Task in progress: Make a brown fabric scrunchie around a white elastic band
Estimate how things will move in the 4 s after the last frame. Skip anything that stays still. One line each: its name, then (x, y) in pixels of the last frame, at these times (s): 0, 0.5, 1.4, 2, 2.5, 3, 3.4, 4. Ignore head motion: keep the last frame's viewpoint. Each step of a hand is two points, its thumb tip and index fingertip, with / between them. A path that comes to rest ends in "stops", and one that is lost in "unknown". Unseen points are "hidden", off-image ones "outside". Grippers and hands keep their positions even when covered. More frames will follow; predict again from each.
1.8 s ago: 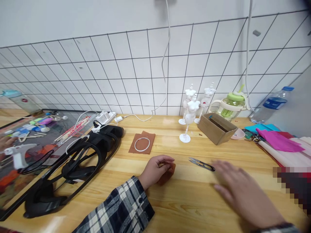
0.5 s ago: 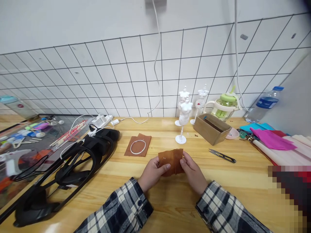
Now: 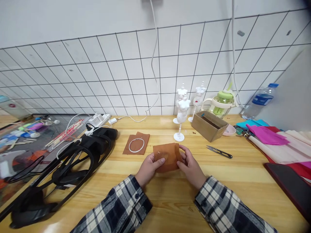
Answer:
brown fabric strip: (167, 157) (167, 153) (171, 153) (172, 157) stops
left hand: (166, 160)/(168, 153) (159, 151)/(160, 147) (158, 153)/(157, 147) (170, 172)/(167, 170) (169, 168)/(166, 167) (172, 177)/(170, 173) (172, 172)/(169, 165) (174, 178)/(171, 167)
right hand: (176, 162)/(177, 147) (181, 160)/(178, 147) (176, 173)/(172, 166) (176, 170)/(173, 168) (178, 169)/(173, 161) (179, 169)/(173, 161) (177, 169)/(171, 161) (177, 168)/(174, 167)

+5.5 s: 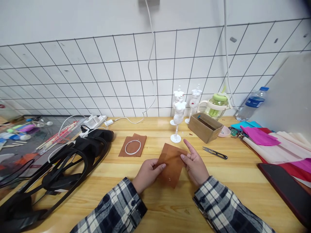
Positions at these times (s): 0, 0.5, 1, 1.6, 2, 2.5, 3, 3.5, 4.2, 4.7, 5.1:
brown fabric strip: (170, 165) (183, 150) (171, 158) (171, 156) (167, 154) stops
white tape ring: (133, 147) (133, 147) (133, 147) (133, 147) (133, 147) (128, 142) (136, 144) (162, 160) (161, 162) (162, 160) (161, 159)
left hand: (167, 165)/(168, 168) (153, 153)/(153, 148) (167, 178)/(170, 165) (157, 168)/(167, 167) (131, 154)/(129, 154) (129, 145)/(128, 146) (145, 151)/(143, 149) unknown
right hand: (181, 155)/(184, 140) (185, 161)/(188, 145) (182, 165)/(174, 164) (184, 167)/(175, 167) (175, 168)/(173, 164) (176, 170)/(173, 164) (174, 163)/(172, 154) (168, 172)/(168, 160) (168, 173)/(169, 168) (169, 173)/(172, 169) (173, 164)/(170, 159)

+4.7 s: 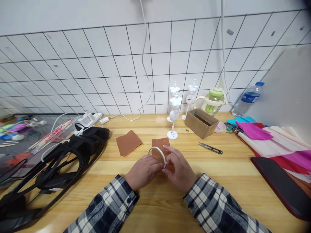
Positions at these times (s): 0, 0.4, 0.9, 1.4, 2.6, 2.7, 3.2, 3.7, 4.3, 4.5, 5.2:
white tape ring: (157, 157) (156, 156) (151, 154) (122, 143) (127, 147) stops
short white tape strip: hidden hidden (160, 161) (166, 150) (163, 157) (160, 150) (164, 155) (162, 157) (163, 159) (162, 155) (164, 158)
left hand: (160, 170)/(163, 169) (160, 168)/(160, 169) (152, 159)/(150, 167) (132, 146)/(131, 149) (159, 161)/(160, 164) (157, 159)/(161, 159) (153, 158)/(166, 158) (162, 166)/(165, 164) (158, 163)/(161, 165) (159, 163)/(163, 161) (160, 166)/(164, 165)
right hand: (165, 169)/(168, 166) (168, 161)/(165, 156) (168, 162)/(166, 164) (172, 156)/(172, 153) (173, 155)/(172, 148) (173, 155)/(172, 148) (168, 161)/(166, 160) (163, 162)/(162, 164) (163, 167)/(156, 164) (164, 166)/(158, 161) (163, 166)/(161, 166)

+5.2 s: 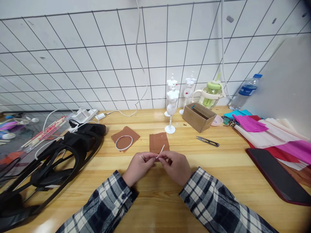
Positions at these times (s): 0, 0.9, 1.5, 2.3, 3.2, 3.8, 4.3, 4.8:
short white tape strip: (161, 151) (163, 152) (166, 150) (210, 107) hidden hidden hidden hidden
left hand: (158, 159)/(161, 158) (161, 162)/(164, 160) (153, 158)/(153, 159) (151, 156)/(150, 157) (151, 156)/(151, 155) (154, 157)/(155, 157) (155, 160)/(157, 163) (152, 156)/(153, 159)
right hand: (161, 159)/(158, 159) (162, 161)/(162, 162) (171, 147)/(173, 149) (215, 106)/(215, 107) (153, 162)/(151, 156) (156, 158)/(157, 158) (167, 157)/(166, 158) (162, 151)/(153, 160)

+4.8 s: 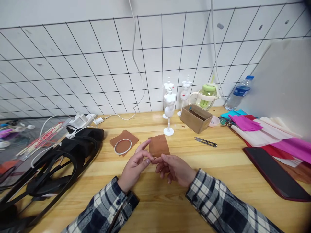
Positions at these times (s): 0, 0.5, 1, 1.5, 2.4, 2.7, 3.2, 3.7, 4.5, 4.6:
left hand: (151, 159)/(153, 162) (151, 164)/(152, 169) (149, 164)/(154, 165) (156, 163)/(155, 168) (183, 176)/(180, 165) (188, 168)/(182, 157) (188, 169)/(181, 156) (183, 168)/(179, 161) (183, 167)/(179, 158) (183, 167)/(179, 158)
right hand: (161, 154)/(153, 163) (158, 168)/(158, 170) (158, 163)/(158, 167) (164, 166)/(159, 167) (184, 145)/(183, 146) (184, 145)/(183, 147) (185, 147)/(184, 143) (189, 142)/(186, 141) (183, 147)/(181, 148) (185, 144)/(183, 145)

